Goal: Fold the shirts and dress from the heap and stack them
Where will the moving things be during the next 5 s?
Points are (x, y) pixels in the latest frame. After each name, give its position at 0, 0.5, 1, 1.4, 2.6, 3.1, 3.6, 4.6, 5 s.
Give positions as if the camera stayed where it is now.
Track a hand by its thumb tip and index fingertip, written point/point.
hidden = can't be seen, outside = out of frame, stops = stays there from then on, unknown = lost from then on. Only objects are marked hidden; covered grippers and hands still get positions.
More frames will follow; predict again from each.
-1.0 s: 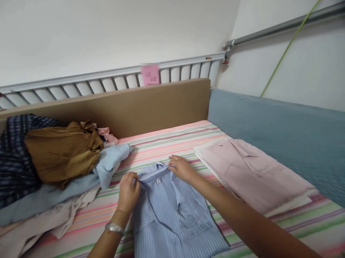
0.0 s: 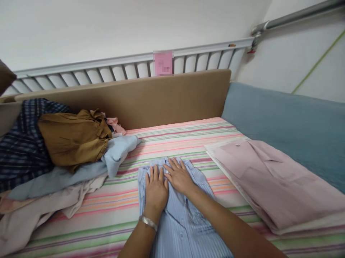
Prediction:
blue striped shirt: (178, 215) (178, 215) (178, 215) (173, 213) outside (299, 184) outside outside (298, 175)
left hand: (167, 179)/(164, 168) (152, 186)/(146, 174) (151, 199)/(151, 200) (152, 199)/(150, 192) (264, 133)/(251, 126) (251, 172)/(239, 165) (283, 130)/(273, 125) (299, 92)/(286, 89) (247, 170)/(238, 162)
right hand: (165, 174)/(163, 165) (187, 172)/(185, 162) (203, 187)/(198, 185) (195, 195)/(192, 183) outside/(340, 110) (315, 165)/(302, 161) (328, 132)/(321, 126) outside/(332, 74) unknown

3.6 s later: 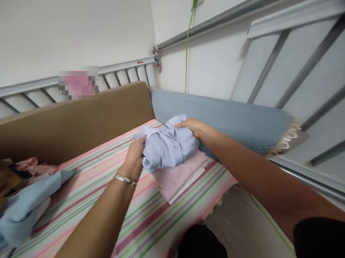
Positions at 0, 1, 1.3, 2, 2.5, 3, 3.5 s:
blue striped shirt: (169, 145) (156, 119) (171, 160) (169, 162) (171, 163) stops
left hand: (149, 136)/(148, 132) (134, 114)/(134, 111) (157, 165)/(154, 160) (147, 151)/(145, 149) (147, 148)/(142, 146) (147, 154)/(144, 148) outside
right hand: (175, 127)/(174, 123) (162, 97)/(161, 95) unknown

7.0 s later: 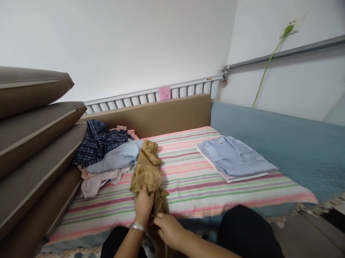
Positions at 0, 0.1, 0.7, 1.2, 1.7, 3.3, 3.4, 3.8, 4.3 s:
mustard brown dress: (148, 179) (149, 189) (139, 210) (136, 201) (161, 206) hidden (170, 183) (170, 187) (164, 188)
left hand: (153, 191)/(149, 185) (141, 189)/(142, 188) (101, 230)/(106, 225) (90, 220)/(91, 214) (124, 242)/(122, 232) unknown

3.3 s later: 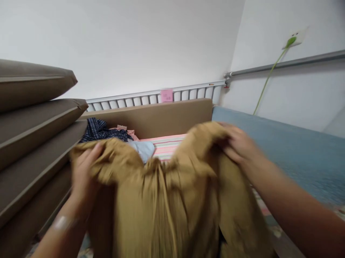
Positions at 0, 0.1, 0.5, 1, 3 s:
mustard brown dress: hidden (168, 187) (168, 191) (161, 192) (161, 190)

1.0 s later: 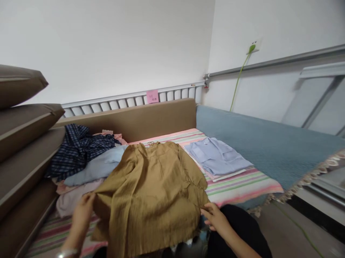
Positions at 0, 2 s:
left hand: (96, 193)/(97, 195) (114, 241)/(113, 239)

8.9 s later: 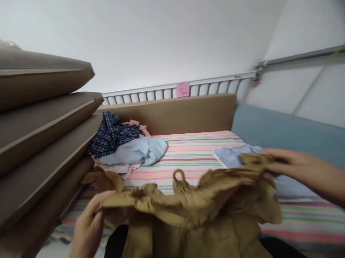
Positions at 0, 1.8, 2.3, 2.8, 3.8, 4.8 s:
mustard brown dress: (189, 219) (180, 197) (182, 192) (178, 181) (173, 166) (180, 176)
right hand: (254, 163)/(248, 162) (253, 248)/(243, 242) unknown

